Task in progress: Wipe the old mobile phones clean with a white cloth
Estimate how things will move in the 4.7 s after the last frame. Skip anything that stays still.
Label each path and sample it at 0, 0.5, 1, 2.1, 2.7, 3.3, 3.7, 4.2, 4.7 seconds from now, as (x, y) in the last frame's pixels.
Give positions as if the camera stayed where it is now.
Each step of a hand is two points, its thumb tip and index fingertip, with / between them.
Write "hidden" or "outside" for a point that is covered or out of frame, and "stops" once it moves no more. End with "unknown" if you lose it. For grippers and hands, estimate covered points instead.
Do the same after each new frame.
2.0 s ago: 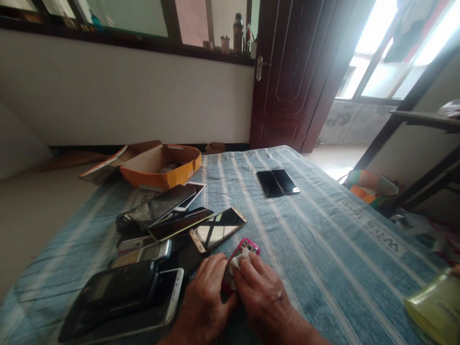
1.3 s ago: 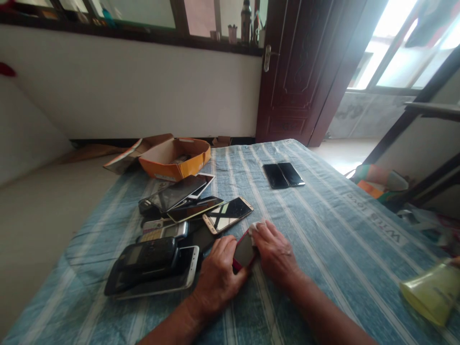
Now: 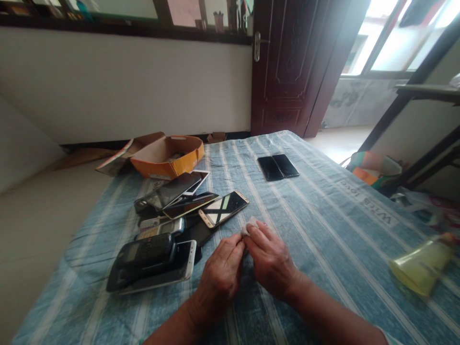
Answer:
pink mobile phone: (245, 243) (250, 242) (253, 237) (253, 239) (255, 244) (254, 251) (254, 249) (255, 247) (250, 247)
white cloth: (248, 228) (259, 223) (267, 217) (261, 221) (257, 234) (267, 232) (263, 233) (265, 230) (255, 233)
left hand: (239, 257)/(250, 242) (240, 257)/(250, 243) (240, 255)/(251, 242) (242, 253)/(251, 243) (245, 262)/(249, 251) (249, 263)/(250, 251) (249, 263)/(253, 252) (249, 261)/(253, 251) (246, 253)/(250, 244)
right hand: (254, 244)/(240, 236) (263, 233)/(250, 226) (271, 223)/(258, 219) (266, 225)/(257, 226) (259, 254)/(248, 256) (272, 243)/(259, 243) (271, 243)/(256, 240) (272, 242)/(259, 238) (263, 244)/(248, 237)

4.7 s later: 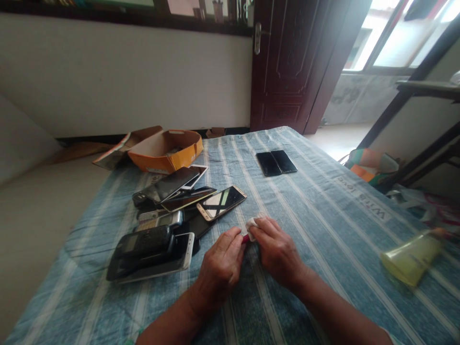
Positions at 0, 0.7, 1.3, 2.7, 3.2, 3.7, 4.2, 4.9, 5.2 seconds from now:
pink mobile phone: (246, 240) (248, 215) (249, 212) (249, 211) (246, 214) (246, 215) (245, 213) (247, 212) (253, 209)
white cloth: (252, 226) (253, 205) (258, 199) (257, 200) (250, 207) (249, 208) (250, 207) (252, 205) (264, 202)
left hand: (243, 246)/(247, 237) (245, 215)/(250, 215) (244, 215)/(248, 213) (244, 216)/(248, 212) (245, 218)/(250, 216) (244, 219)/(251, 215) (243, 222)/(250, 214) (243, 219)/(250, 214) (244, 215)/(247, 211)
right hand: (259, 237)/(244, 230) (259, 208)/(247, 207) (264, 203)/(253, 200) (262, 206)/(252, 204) (257, 215)/(244, 209) (256, 217)/(243, 211) (257, 217)/(245, 210) (258, 213)/(245, 207) (272, 206)/(259, 198)

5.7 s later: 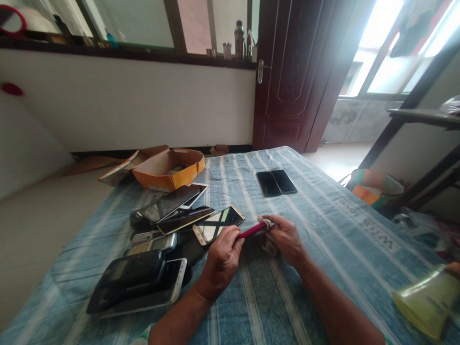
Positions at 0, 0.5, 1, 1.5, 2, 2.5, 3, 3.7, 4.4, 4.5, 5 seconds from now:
pink mobile phone: (252, 231) (246, 232) (244, 235) (242, 236) (246, 233) (241, 235) (244, 234) (235, 238) (240, 233) (240, 233) (236, 239)
white cloth: (267, 233) (260, 229) (252, 230) (248, 224) (257, 237) (249, 224) (253, 228) (243, 223) (249, 228) (248, 228) (242, 226)
right hand: (268, 228)/(259, 219) (263, 227)/(252, 219) (261, 231)/(245, 221) (256, 236)/(241, 223) (260, 232)/(248, 224) (255, 236)/(241, 222) (261, 231)/(247, 218) (250, 242)/(238, 225) (257, 232)/(251, 213) (254, 234)/(249, 217) (245, 241)/(237, 226)

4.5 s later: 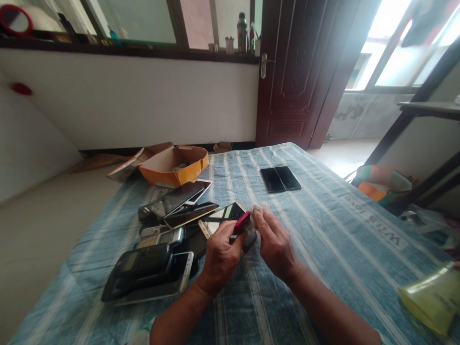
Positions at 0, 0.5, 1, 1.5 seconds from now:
white cloth: (252, 222) (247, 221) (250, 221) (261, 231)
right hand: (259, 229)/(254, 211) (249, 236)/(242, 221) (252, 234)/(244, 220) (258, 235)/(247, 222)

